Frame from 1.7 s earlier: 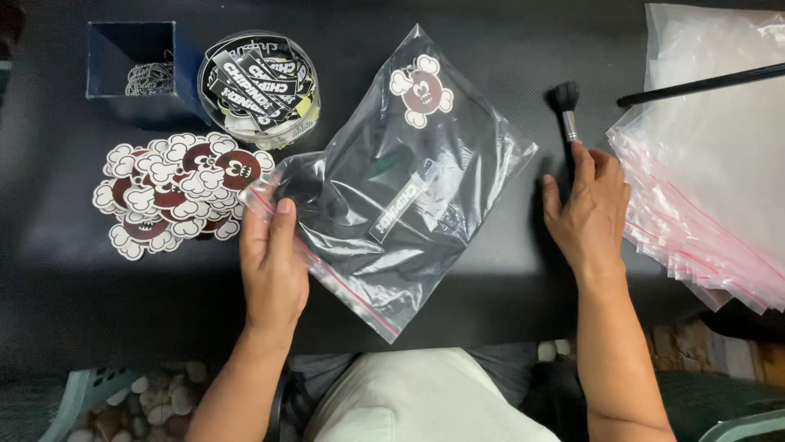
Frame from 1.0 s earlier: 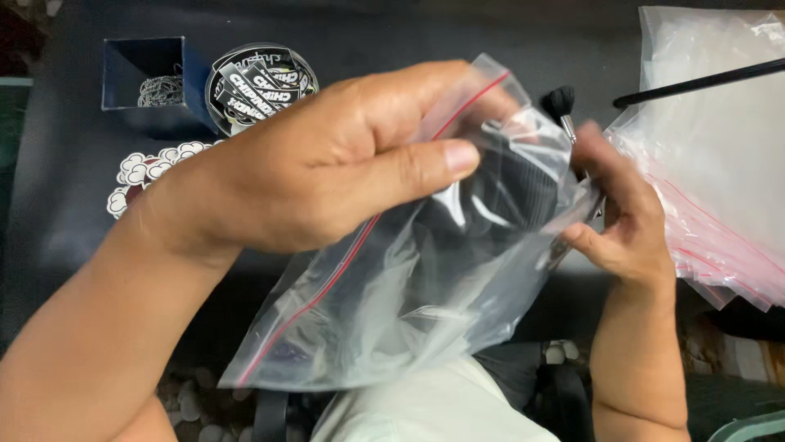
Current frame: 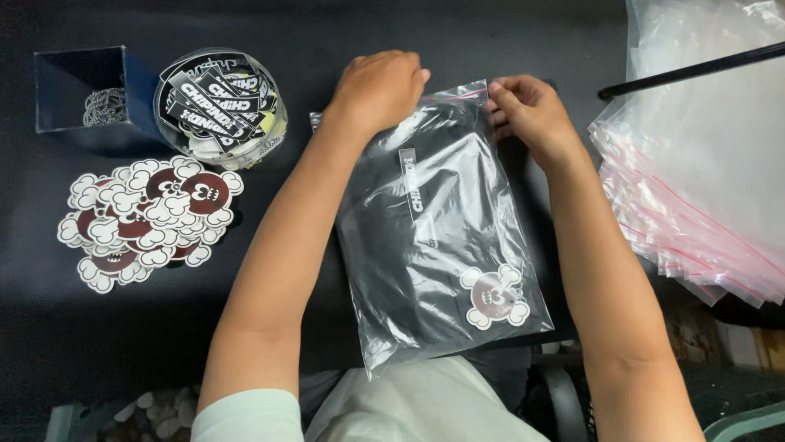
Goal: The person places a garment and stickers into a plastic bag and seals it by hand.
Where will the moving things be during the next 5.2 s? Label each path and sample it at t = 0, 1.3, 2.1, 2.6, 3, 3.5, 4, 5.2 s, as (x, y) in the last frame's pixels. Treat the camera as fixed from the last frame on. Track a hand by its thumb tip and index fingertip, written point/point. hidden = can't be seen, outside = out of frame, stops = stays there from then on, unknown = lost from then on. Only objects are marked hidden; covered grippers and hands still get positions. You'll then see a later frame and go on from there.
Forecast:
left hand: (423, 69)/(408, 83) (339, 97)/(349, 109) (350, 97)/(360, 103) (357, 87)/(356, 100) (355, 89)/(358, 101) (356, 96)/(358, 104) (361, 95)/(356, 101) (366, 93)/(366, 97)

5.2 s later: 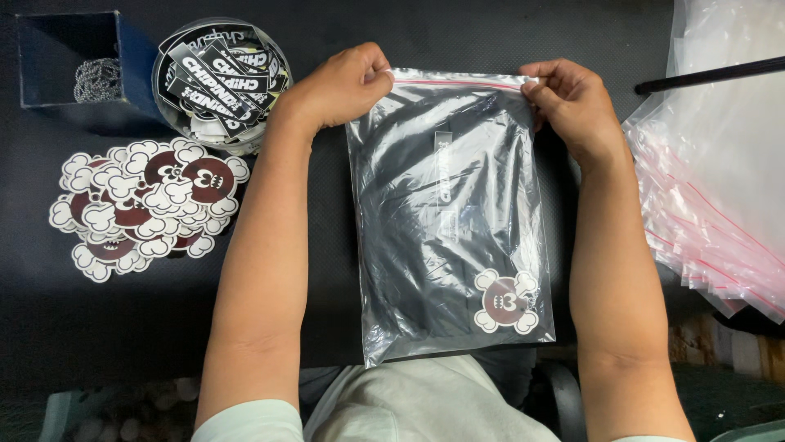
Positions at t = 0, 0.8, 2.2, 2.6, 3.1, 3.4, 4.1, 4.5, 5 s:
left hand: (386, 78)/(384, 81) (386, 82)/(381, 84) (390, 81)/(391, 83) (434, 72)/(416, 79) (470, 75)/(468, 82) (471, 76)/(467, 82) (479, 75)/(470, 73) (478, 75)/(477, 84) (485, 76)/(482, 81)
right hand: (526, 83)/(522, 74) (526, 84)/(521, 75) (520, 73)/(516, 59) (508, 82)/(503, 65) (508, 76)/(505, 64) (511, 79)/(505, 64) (510, 74)/(509, 62) (514, 78)/(511, 77) (509, 77)/(516, 84)

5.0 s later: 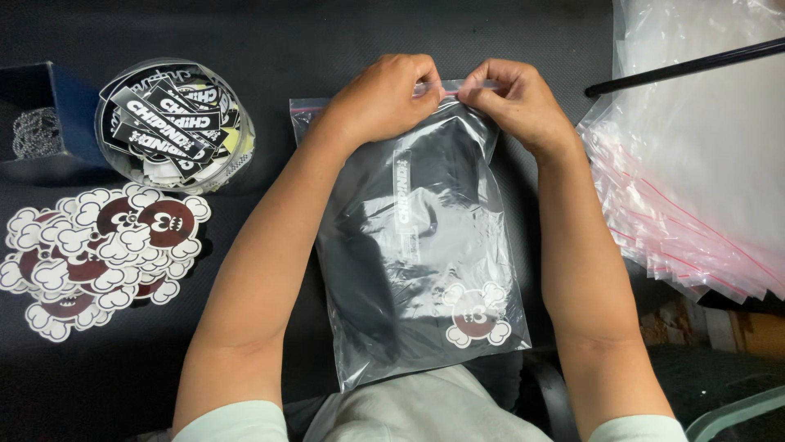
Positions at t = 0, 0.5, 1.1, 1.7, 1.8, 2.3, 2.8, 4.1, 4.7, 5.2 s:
right hand: (461, 92)/(469, 98) (464, 91)/(470, 96) (466, 92)/(468, 94) (461, 95)/(465, 99) (461, 96)/(462, 98) (471, 95)/(472, 100) (465, 98)/(465, 99) (468, 101)/(454, 104) (464, 102)/(464, 104) (472, 97)/(468, 100)

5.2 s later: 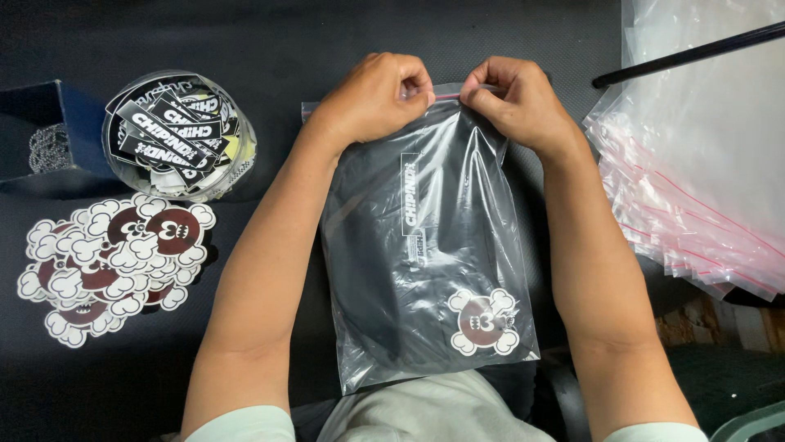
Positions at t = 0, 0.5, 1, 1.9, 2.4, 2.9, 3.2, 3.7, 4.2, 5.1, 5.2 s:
right hand: (471, 94)/(467, 98) (461, 102)/(455, 97) (461, 100)/(461, 104) (462, 103)/(462, 103) (462, 104)/(462, 105) (455, 105)/(452, 93) (456, 109)/(462, 106) (451, 105)/(455, 104) (467, 102)/(467, 102) stops

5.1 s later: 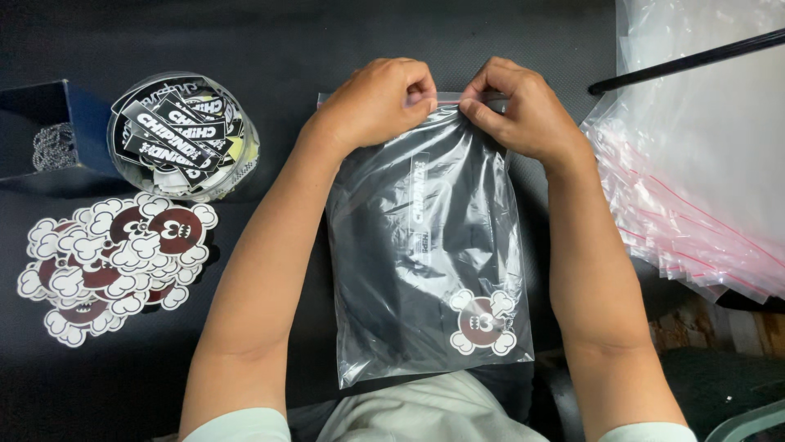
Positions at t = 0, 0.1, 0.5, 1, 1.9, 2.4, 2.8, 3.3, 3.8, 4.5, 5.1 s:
left hand: (425, 102)/(427, 109) (423, 104)/(419, 109) (416, 103)/(411, 109) (401, 106)/(398, 110) (413, 111)/(410, 111) (400, 104)/(394, 105) (375, 99)/(372, 102) (340, 100)/(341, 107) (345, 96)/(355, 102) (394, 88)/(401, 98) (388, 95)/(398, 101)
right hand: (468, 104)/(469, 105) (467, 104)/(468, 105) (468, 104)/(469, 107) (467, 105)/(468, 106) (449, 110)/(449, 106) (451, 103)/(451, 100) (445, 102)/(447, 99) (432, 103)/(431, 87) (469, 98)/(455, 86) (467, 93)/(453, 84) (451, 92)/(443, 78)

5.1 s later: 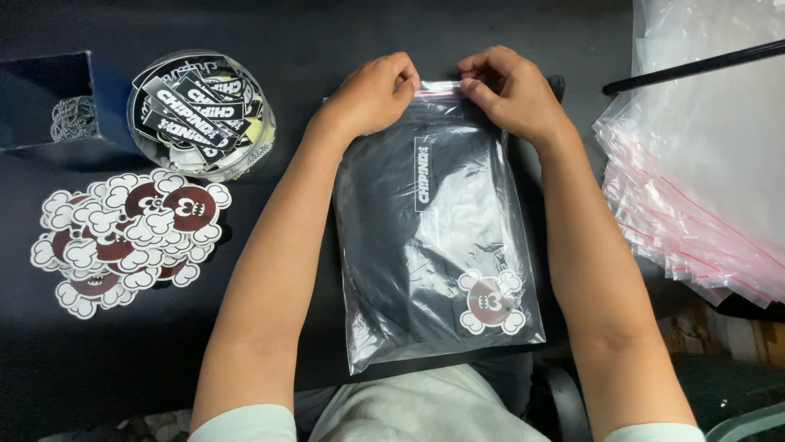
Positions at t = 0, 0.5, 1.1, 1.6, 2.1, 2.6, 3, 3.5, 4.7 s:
left hand: (406, 84)/(415, 91) (407, 87)/(413, 92) (408, 90)/(413, 95) (413, 91)/(416, 96) (410, 93)/(413, 98) (415, 94)/(409, 96) stops
right hand: (469, 84)/(462, 70) (448, 93)/(441, 87) (451, 90)/(447, 91) (450, 90)/(442, 88) (448, 87)/(439, 76) (452, 85)/(449, 69) (452, 87)/(449, 71) (455, 87)/(448, 66) (468, 92)/(451, 42)

